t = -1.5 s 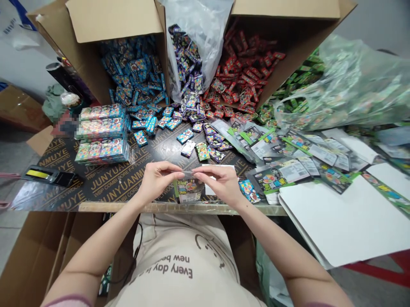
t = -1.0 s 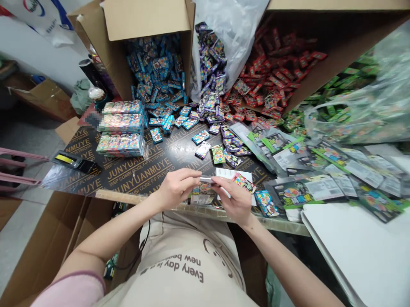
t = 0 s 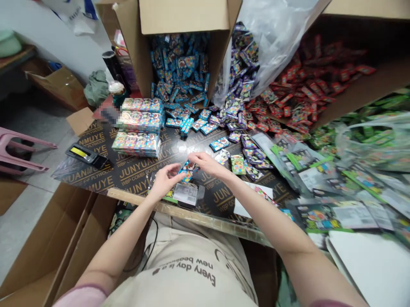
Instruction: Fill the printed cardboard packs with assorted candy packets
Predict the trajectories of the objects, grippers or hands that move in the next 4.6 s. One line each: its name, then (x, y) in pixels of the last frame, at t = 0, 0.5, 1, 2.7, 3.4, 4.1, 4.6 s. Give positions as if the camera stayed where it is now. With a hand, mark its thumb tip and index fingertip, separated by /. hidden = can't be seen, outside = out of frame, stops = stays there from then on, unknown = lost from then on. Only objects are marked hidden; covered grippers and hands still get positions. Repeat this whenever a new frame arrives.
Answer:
printed green-and-black pack with clear sleeve: (181, 194) (175, 192) (184, 188) (183, 187) (196, 186) (190, 188) (190, 186)
blue candy packet: (187, 171) (219, 191) (222, 196) hidden hidden hidden hidden
purple candy packet: (222, 157) (222, 157) (222, 157) hidden (218, 188) hidden hidden
left hand: (185, 175)/(181, 167) (196, 205)/(200, 182) (192, 201)/(202, 173) (200, 200)/(207, 188) (205, 200)/(206, 165) (202, 196)/(211, 174) (203, 196)/(212, 173)
right hand: (187, 155)/(189, 166) (215, 200)/(218, 178) (217, 206)/(219, 185) unknown

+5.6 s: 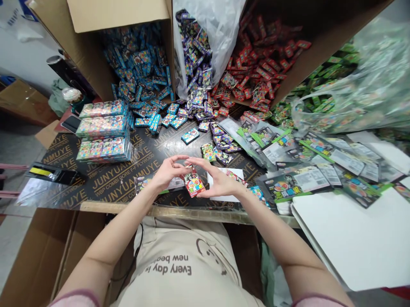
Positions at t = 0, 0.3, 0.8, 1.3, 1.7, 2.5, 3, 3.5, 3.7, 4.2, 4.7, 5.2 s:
printed green-and-black pack with clear sleeve: (161, 183) (162, 181) (164, 181) (168, 180) (161, 178) (165, 180) (189, 177) (189, 190) (193, 194) (193, 195) (197, 196) (198, 198)
red candy packet: (193, 182) (200, 171) (193, 178) (189, 178) hidden hidden hidden hidden hidden hidden hidden hidden
green candy packet: (208, 153) (208, 153) (208, 153) (208, 153) (202, 159) (191, 175) (188, 153) hidden hidden hidden hidden hidden
left hand: (192, 169)/(188, 158) (172, 192)/(176, 163) (173, 193)/(170, 159) (176, 192)/(172, 158) (172, 188)/(169, 157) (176, 190)/(172, 155) (179, 163)/(180, 155) (180, 165)/(178, 159) (184, 169)/(181, 170) (189, 170)/(184, 170) (192, 175)/(186, 177) (194, 181)/(197, 179)
right hand: (195, 194)/(188, 160) (194, 185)/(199, 159) (190, 194)/(195, 163) (190, 188)/(196, 156) (203, 168)/(198, 146) (191, 191)/(189, 160) (202, 147)/(195, 148) (199, 162)/(199, 155) (202, 166)/(198, 167) (197, 168)/(198, 169) (202, 172)/(200, 173) (206, 180)/(203, 179)

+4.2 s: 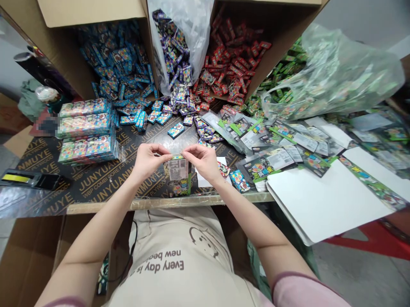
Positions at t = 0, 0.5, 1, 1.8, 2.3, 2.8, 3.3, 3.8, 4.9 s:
printed green-and-black pack with clear sleeve: (179, 174) (181, 175) (183, 176) (182, 177) (181, 178) (180, 178) (178, 180) (160, 174) (179, 176)
left hand: (175, 156)/(170, 157) (178, 160)/(173, 163) (180, 165)/(182, 164) (173, 167)/(189, 164) (179, 168)/(188, 164) (179, 168)/(177, 172) (182, 169)/(177, 171) (148, 161)/(149, 155) (175, 162)/(173, 157)
right hand: (181, 153)/(183, 154) (186, 156)/(185, 158) (191, 164)/(188, 163) (197, 161)/(197, 161) (198, 160)/(197, 162) (195, 148)/(199, 150) (175, 168)/(182, 165) (207, 152)/(206, 153) (183, 155)/(192, 149)

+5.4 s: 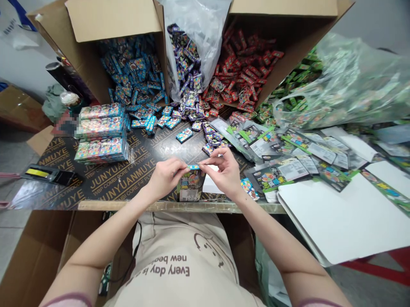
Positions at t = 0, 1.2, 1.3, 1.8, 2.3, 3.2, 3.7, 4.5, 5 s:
left hand: (190, 169)/(187, 171) (190, 171)/(190, 172) (191, 171)/(192, 172) (195, 171)/(188, 172) (187, 170)/(189, 172) (190, 175)/(195, 174) (186, 168)/(189, 170) stops
right hand: (199, 165)/(211, 157) (205, 169)/(210, 155) (206, 171)/(211, 159) (208, 168)/(216, 149) (208, 168)/(217, 149) (208, 176)/(214, 163) (203, 158)/(207, 140) (190, 165)/(193, 167) (191, 165)/(190, 165)

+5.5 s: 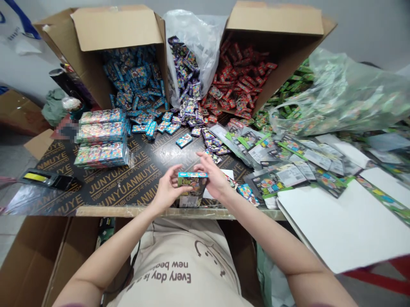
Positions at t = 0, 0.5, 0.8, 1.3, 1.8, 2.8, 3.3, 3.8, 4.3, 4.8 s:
printed green-and-black pack with clear sleeve: (192, 188) (101, 153) (98, 150) stops
printed green-and-black pack with clear sleeve: (231, 145) (231, 145) (231, 145) (258, 134) (234, 121) (180, 175) (188, 184) (183, 181) (178, 175) (176, 166)
left hand: (192, 184)/(189, 174) (113, 159)/(117, 150) (118, 161)/(119, 149) (145, 170)/(147, 159) (157, 169)/(158, 160) (181, 183)/(188, 177) (187, 204)/(192, 180) (180, 181)/(184, 181) (176, 171)/(176, 174) (183, 187)/(177, 173)
right hand: (202, 159)/(199, 155) (209, 172)/(208, 169) (232, 162)/(233, 153) (240, 141)/(238, 143) (243, 128)/(236, 131) (185, 168)/(194, 165) (186, 198)/(183, 177) (184, 175)/(182, 171) (180, 181)/(177, 172) (185, 178)/(187, 171)

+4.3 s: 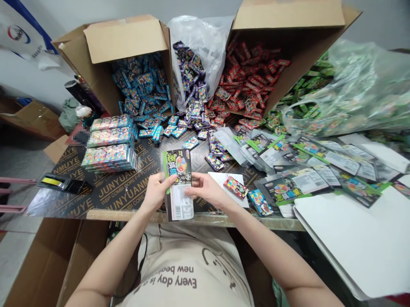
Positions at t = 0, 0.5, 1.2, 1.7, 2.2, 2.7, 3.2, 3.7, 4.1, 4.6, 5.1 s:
printed green-and-black pack with clear sleeve: (179, 184) (179, 174) (182, 169) (175, 176) (181, 181) (177, 189) (172, 192) (172, 195) (168, 194) (167, 195) (171, 193)
left hand: (180, 178)/(180, 180) (187, 194)/(181, 179) (175, 176)/(175, 173) (173, 172)/(173, 167) (180, 176)/(178, 174) (176, 172)/(173, 173) (171, 166)/(176, 163) (173, 179)/(174, 170) (169, 176)/(170, 174) (171, 182)/(170, 180) (169, 189)/(175, 184)
right hand: (183, 187)/(181, 178) (188, 185)/(191, 177) (188, 178)/(188, 175) (184, 184)/(184, 176) (185, 170)/(186, 167) (186, 170)/(185, 169) (186, 165)/(184, 164) (183, 177)/(180, 172) (183, 175)/(181, 171) (180, 182)/(178, 180) (188, 186)/(182, 180)

